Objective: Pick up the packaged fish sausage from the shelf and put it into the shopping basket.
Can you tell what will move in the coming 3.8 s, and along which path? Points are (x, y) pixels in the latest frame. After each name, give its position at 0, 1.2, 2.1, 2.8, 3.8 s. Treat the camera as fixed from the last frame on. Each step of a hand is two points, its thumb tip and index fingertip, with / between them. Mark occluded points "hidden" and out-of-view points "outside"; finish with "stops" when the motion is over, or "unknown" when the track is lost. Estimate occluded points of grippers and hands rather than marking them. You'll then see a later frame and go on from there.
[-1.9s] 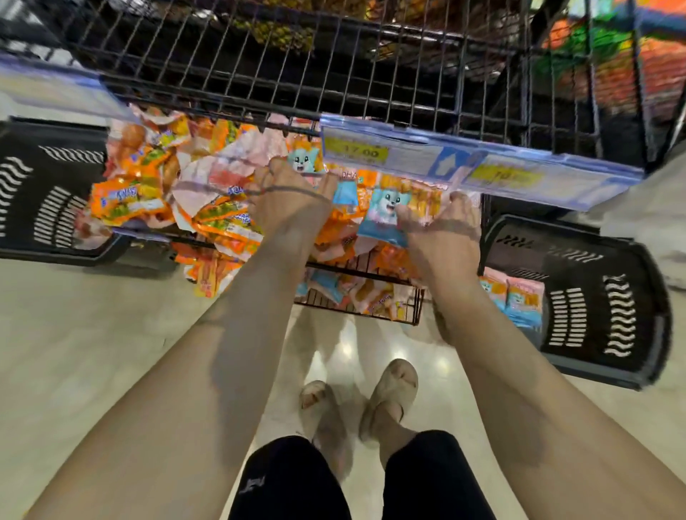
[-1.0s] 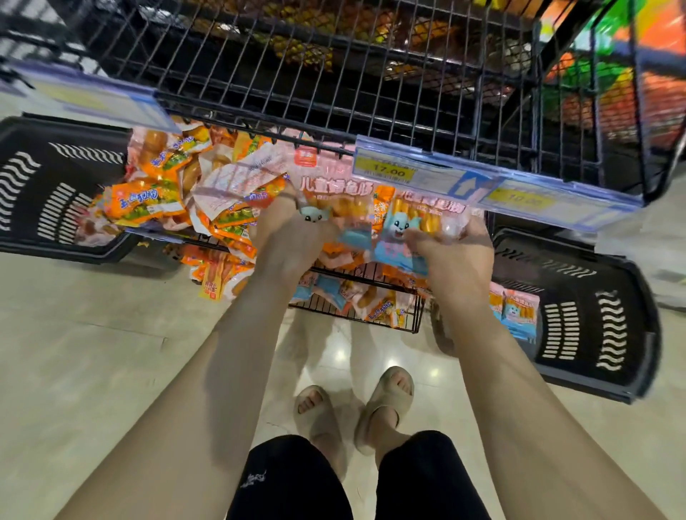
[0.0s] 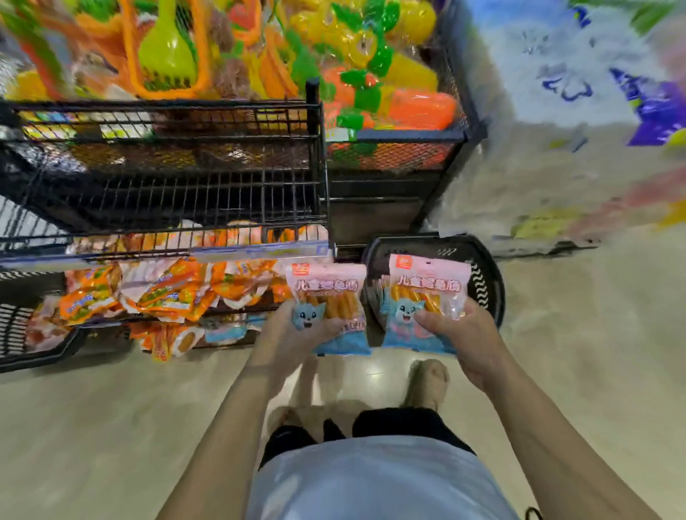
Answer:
pink and blue fish sausage pack: (330, 306) (417, 275) (396, 292) stops
pink and blue fish sausage pack: (424, 302) (465, 275) (421, 294) stops
left hand: (347, 322)/(326, 310) (430, 276)/(416, 271) (402, 296)/(392, 289) (412, 283)/(399, 277) (474, 265)/(435, 248)
right hand: (415, 318)/(421, 298) (466, 269)/(471, 264) (420, 295)/(425, 287) (444, 281)/(449, 275) (542, 237)/(533, 207)

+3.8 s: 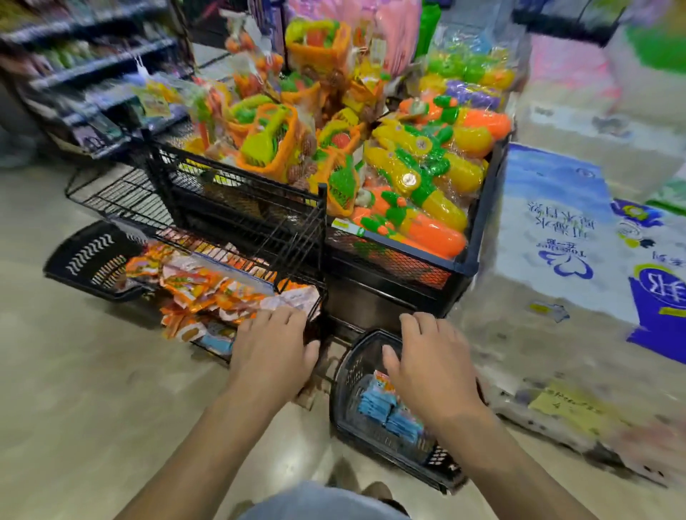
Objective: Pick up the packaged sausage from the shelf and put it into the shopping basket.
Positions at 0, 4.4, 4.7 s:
left hand: (319, 332)/(307, 310) (185, 271)/(170, 260) (170, 269)/(158, 258)
right hand: (383, 339)/(399, 318) (215, 279)/(246, 276) (220, 275)/(236, 277)

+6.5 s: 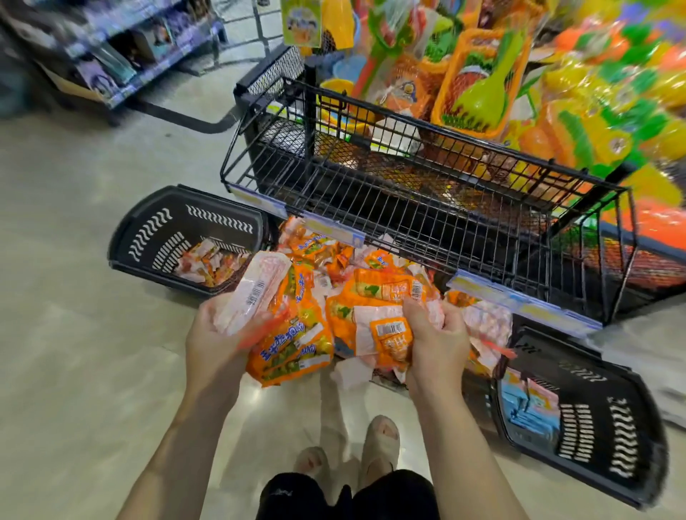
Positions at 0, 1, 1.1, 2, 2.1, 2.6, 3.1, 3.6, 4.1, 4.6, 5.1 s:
orange net bag of corn sausages: (279, 319) (32, 338) outside outside outside outside (96, 161) (172, 231) (189, 263) (187, 268) (187, 268)
orange net bag of corn sausages: (381, 316) (234, 276) (182, 268) (36, 173) (49, 155) (99, 129) (154, 186) (201, 249) (212, 273) (218, 280) (218, 280)
left hand: (277, 314)/(244, 297) (12, 332)/outside outside outside outside outside (93, 153)/(86, 147) (173, 229)/(170, 219) (188, 260)/(182, 250) (174, 256)/(172, 250) (78, 141)/(83, 140)
right hand: (405, 295)/(419, 295) (257, 228)/(278, 226) (208, 219)/(229, 214) (61, 141)/(81, 139) (74, 127)/(89, 127) (120, 109)/(131, 109) (169, 172)/(178, 176) (212, 238)/(217, 238) (219, 263)/(227, 262) (210, 260)/(228, 261) (120, 155)/(150, 153)

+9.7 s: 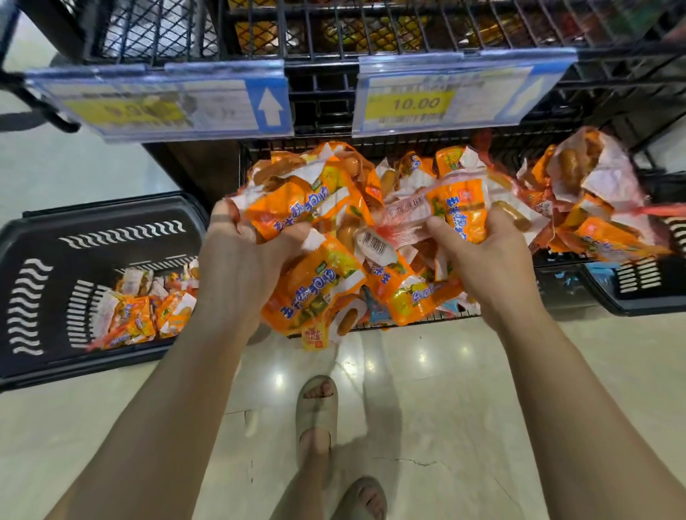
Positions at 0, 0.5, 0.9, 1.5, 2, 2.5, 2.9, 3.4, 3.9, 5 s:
orange net bag of corn sausages: (305, 236) (307, 246) (305, 243) (304, 246) (287, 362) hidden hidden hidden hidden (70, 299)
orange net bag of corn sausages: (431, 241) (429, 253) (430, 240) (453, 249) (555, 370) hidden hidden hidden hidden (128, 282)
left hand: (306, 219)/(261, 202) (310, 236)/(291, 234) (316, 224)/(240, 215) (312, 228)/(268, 201) (292, 344)/(233, 279) unknown
right hand: (430, 218)/(454, 226) (428, 217)/(450, 223) (423, 213)/(460, 209) (474, 226)/(501, 222) (606, 324)/(640, 295) unknown

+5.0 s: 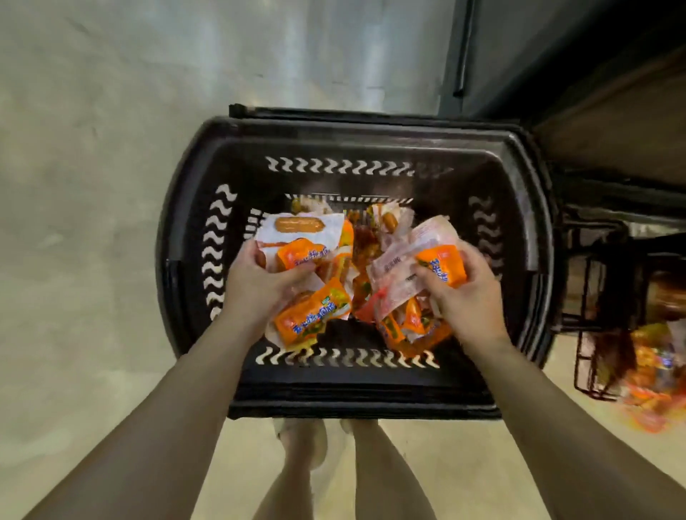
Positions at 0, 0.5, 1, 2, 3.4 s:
orange net bag of corn sausages: (414, 285) (385, 282) (390, 285) stops
left hand: (313, 268)/(286, 243) (311, 273)/(277, 251) (294, 303)/(279, 285) unknown
right hand: (414, 267)/(435, 245) (389, 280)/(420, 258) (410, 306)/(437, 289) unknown

